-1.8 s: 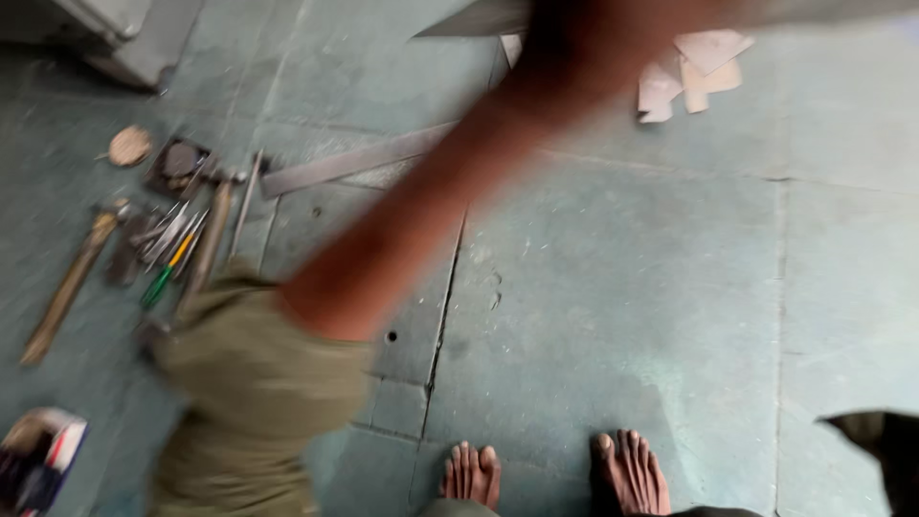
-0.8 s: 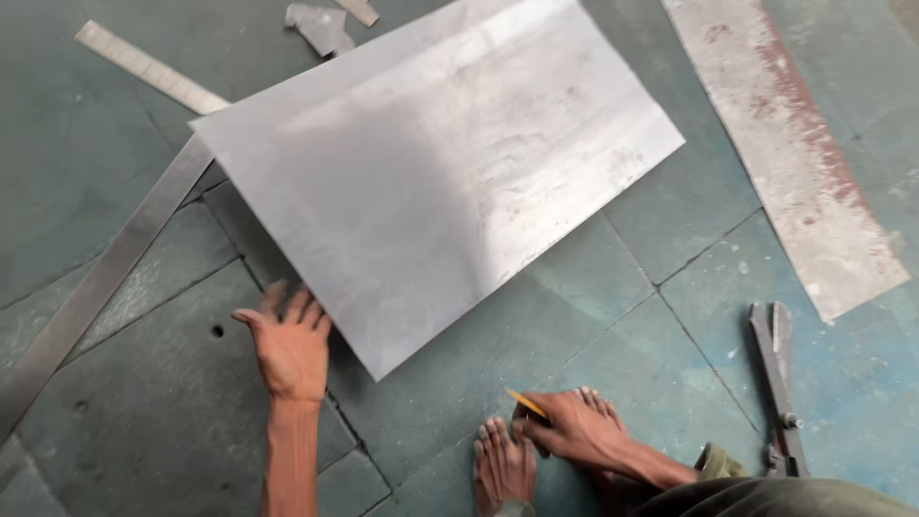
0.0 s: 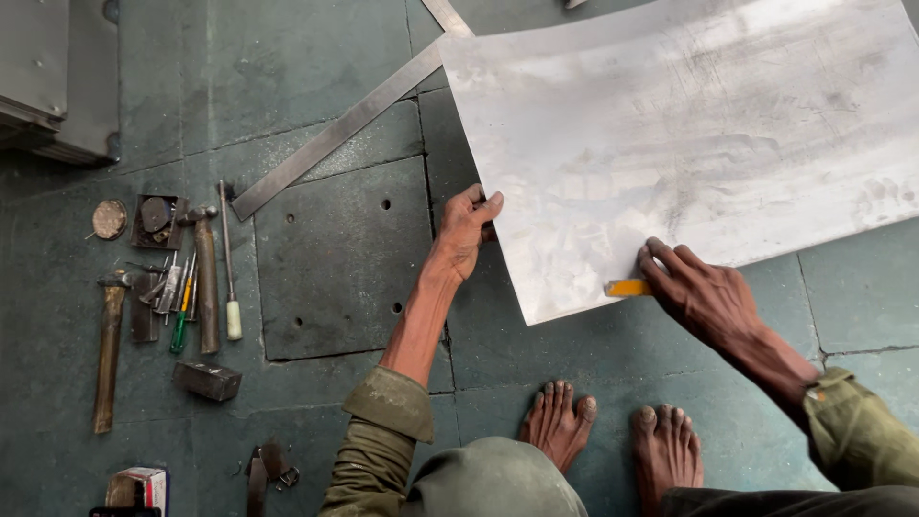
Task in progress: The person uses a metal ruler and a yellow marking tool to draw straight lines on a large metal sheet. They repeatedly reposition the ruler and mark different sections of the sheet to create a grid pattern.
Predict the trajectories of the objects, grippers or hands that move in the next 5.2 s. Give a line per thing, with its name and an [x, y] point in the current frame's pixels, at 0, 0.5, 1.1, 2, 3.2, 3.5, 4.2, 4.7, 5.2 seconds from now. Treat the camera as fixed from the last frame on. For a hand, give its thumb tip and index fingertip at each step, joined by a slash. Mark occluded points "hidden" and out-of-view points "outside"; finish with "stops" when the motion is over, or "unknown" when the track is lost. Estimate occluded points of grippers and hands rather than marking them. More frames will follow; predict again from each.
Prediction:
large silver metal sheet: [682, 144] [822, 244] [807, 241] [605, 206] stops
L-shaped steel ruler: [370, 106] hidden hidden [371, 113] [643, 259] [659, 257] [654, 258] [642, 277] [609, 275]
yellow marking tool: [629, 289] [912, 354] [873, 383] hidden [756, 271] [786, 312] [784, 272] hidden hidden
left hand: [505, 198]/[506, 202] [604, 314]/[600, 321] [622, 304]/[623, 303] [386, 143]/[387, 103] [568, 293]/[592, 260] [573, 292]/[600, 261] [578, 290]/[601, 260] [472, 285]/[461, 246] [484, 289]/[491, 247]
right hand: [671, 280]/[648, 252] [884, 373]/[908, 355] [837, 411]/[882, 377] [820, 410]/[843, 397] [737, 293]/[756, 288] [776, 316]/[775, 303] [746, 303]/[762, 281] [679, 455]/[705, 416] [674, 461]/[694, 451]

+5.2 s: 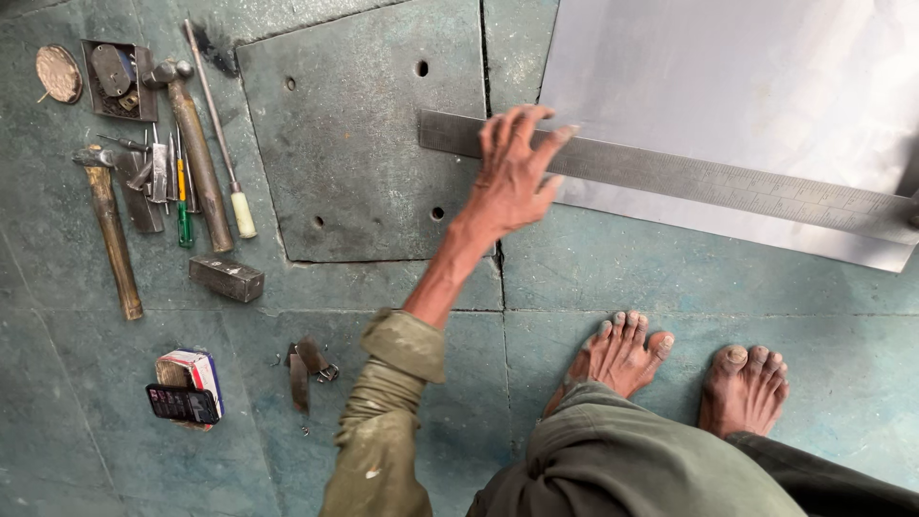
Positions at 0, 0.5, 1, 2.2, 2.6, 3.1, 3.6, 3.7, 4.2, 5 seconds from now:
L-shaped steel ruler: [747, 190] [774, 180] [792, 173] [838, 167] [871, 156] [843, 144] [662, 138] [602, 126] [550, 109] [580, 109]
yellow marking tool: hidden hidden hidden outside [659, 187] [648, 194] [733, 125] [685, 102] [664, 85] [680, 80]
left hand: [551, 180]/[568, 129] [583, 180]/[588, 131] [607, 180]/[599, 126] [620, 175]/[616, 126] [622, 175]/[620, 128] [623, 178]/[622, 131] [452, 136]/[442, 83] [416, 130]/[408, 77] [393, 119]/[373, 72] [547, 146]/[526, 95]
right hand: [725, 362]/[746, 353] [714, 366]/[736, 343] [699, 392]/[730, 337] [792, 284]/[814, 266] [682, 209]/[666, 179] [650, 209]/[651, 197] [708, 143]/[723, 123] [669, 136]/[683, 123] [645, 120]/[668, 109] [656, 109]/[684, 96]

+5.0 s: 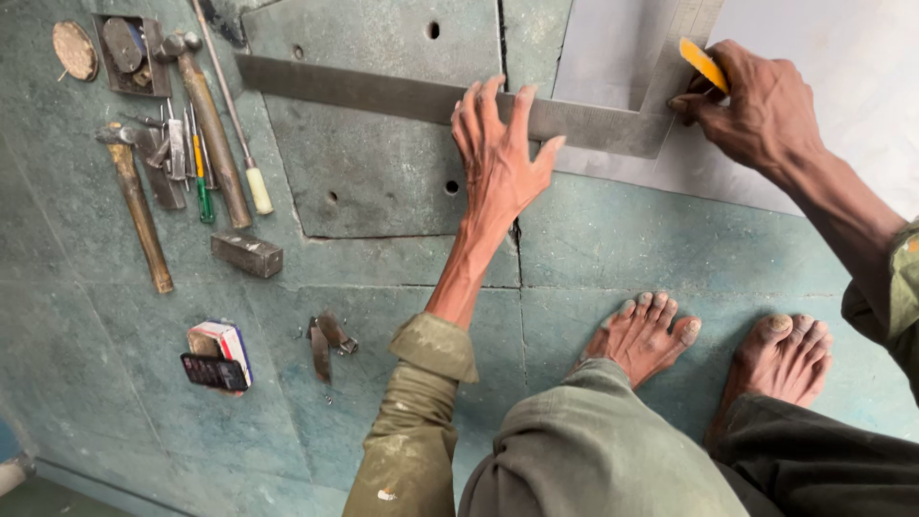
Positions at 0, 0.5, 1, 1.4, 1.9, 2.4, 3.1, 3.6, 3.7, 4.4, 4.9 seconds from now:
large silver metal sheet: [804, 50] [804, 50] [804, 50] [804, 50] [804, 50] [804, 50] [804, 50] [804, 50] [804, 50] [804, 50] outside
L-shaped steel ruler: [538, 118] [631, 128] [682, 313] stops
yellow marking tool: [705, 66] [711, 76] [688, 84] [727, 22] [698, 31] [669, 39] [683, 53] outside outside [652, 85] outside
left hand: [557, 145]/[531, 91] [627, 145]/[626, 104] outside/[915, 146] outside outside outside outside outside outside outside outside
right hand: [677, 100]/[710, 85] [698, 116]/[719, 67] [714, 97]/[732, 74] [710, 46]/[725, 28] [723, 41]/[742, 28] [719, 38]/[744, 28] [724, 45]/[760, 41] outside [745, 20]/[792, 21] [685, 58]/[703, 63] outside

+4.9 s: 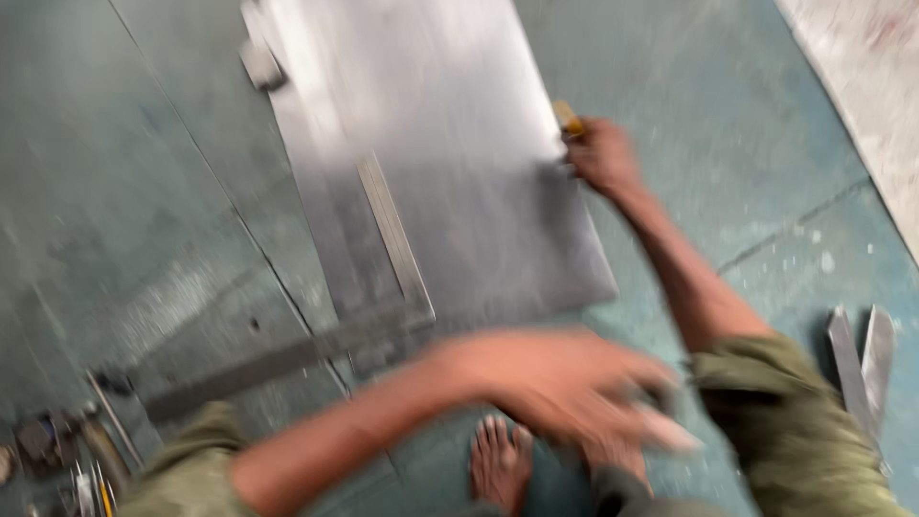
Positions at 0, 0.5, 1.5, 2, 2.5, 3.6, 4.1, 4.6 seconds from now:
large silver metal sheet: [424, 136] [473, 194] [476, 196] [465, 179] [465, 179] [498, 218] [396, 162] [393, 169]
L-shaped steel ruler: [330, 345] [357, 322] [366, 327] [427, 296] [456, 271] [521, 278] stops
yellow marking tool: [569, 121] [671, 319] [669, 319] [694, 188] hidden [683, 315] outside outside
metal strip with red paint patches: [869, 79] [869, 79] hidden hidden hidden hidden outside outside
left hand: [666, 424]/[651, 372] [450, 333]/[440, 285] [409, 333]/[410, 295] [495, 310]/[497, 268] [531, 287]/[536, 246] [397, 344]/[423, 346] [372, 354]/[400, 358] [375, 371]/[393, 382]
right hand: [566, 154]/[570, 160] [635, 322]/[637, 319] [648, 310]/[648, 306] [653, 190]/[632, 205] [660, 248]/[649, 266] [652, 307]/[658, 313] outside outside

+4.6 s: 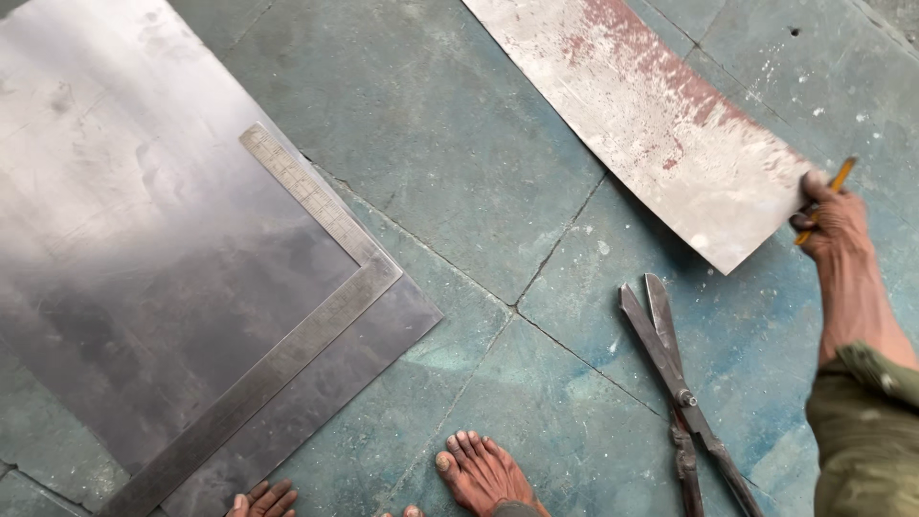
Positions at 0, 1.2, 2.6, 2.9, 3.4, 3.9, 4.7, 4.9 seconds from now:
large silver metal sheet: [151, 244] [200, 235] [216, 265] [214, 280] [238, 288] [222, 297] [222, 297] [226, 289]
L-shaped steel ruler: [294, 352] [294, 352] [294, 352] [294, 352] [294, 352] [314, 329] [307, 336] [275, 344]
yellow marking tool: [833, 190] [606, 302] [500, 317] [507, 316] [484, 285] [490, 249] [453, 225] [466, 295]
metal strip with red paint patches: [639, 108] [509, 198] [538, 212] stops
left hand: [238, 475]/[268, 469] [293, 483]/[313, 476] [264, 436]/[280, 431] [263, 431]/[277, 427] [273, 424]/[286, 421] [200, 452]/[182, 393] [288, 391]/[267, 349] [277, 399]/[250, 364]
right hand: [807, 168]/[806, 173] [583, 307]/[583, 316] [480, 307]/[473, 307] [480, 308]/[474, 309] [477, 304]/[501, 309] [488, 281]/[498, 271] [445, 261]/[462, 248] [449, 304]/[465, 291]

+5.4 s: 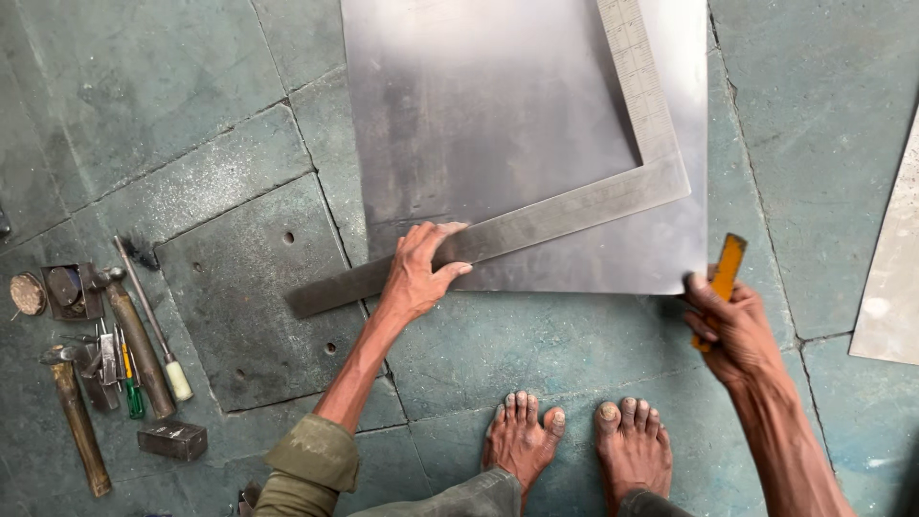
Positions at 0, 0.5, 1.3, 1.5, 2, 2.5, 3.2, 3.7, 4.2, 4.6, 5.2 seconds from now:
large silver metal sheet: [524, 108] [543, 145] stops
L-shaped steel ruler: [553, 217] [564, 221] [592, 222] [590, 219] [588, 218] [592, 218] [590, 219] [587, 230] [583, 232] [587, 225] [584, 224]
yellow marking tool: [722, 280] [756, 219] [773, 244] [773, 242] [773, 263] [706, 265] [709, 259] [749, 217] [751, 210] [748, 222] [661, 261]
left hand: [469, 268]/[461, 225] [486, 262]/[486, 222] [494, 260]/[514, 216] [494, 260]/[512, 216] [496, 260]/[514, 216] stops
right hand: [687, 273]/[689, 281] [732, 237]/[764, 237] [769, 241]/[772, 228] [776, 249]/[783, 229] [756, 266]/[756, 248] [690, 272]/[696, 253] [694, 264]/[695, 245] [709, 241]/[728, 220] [723, 231]/[742, 228] [717, 230]/[729, 214] [648, 271]/[650, 252]

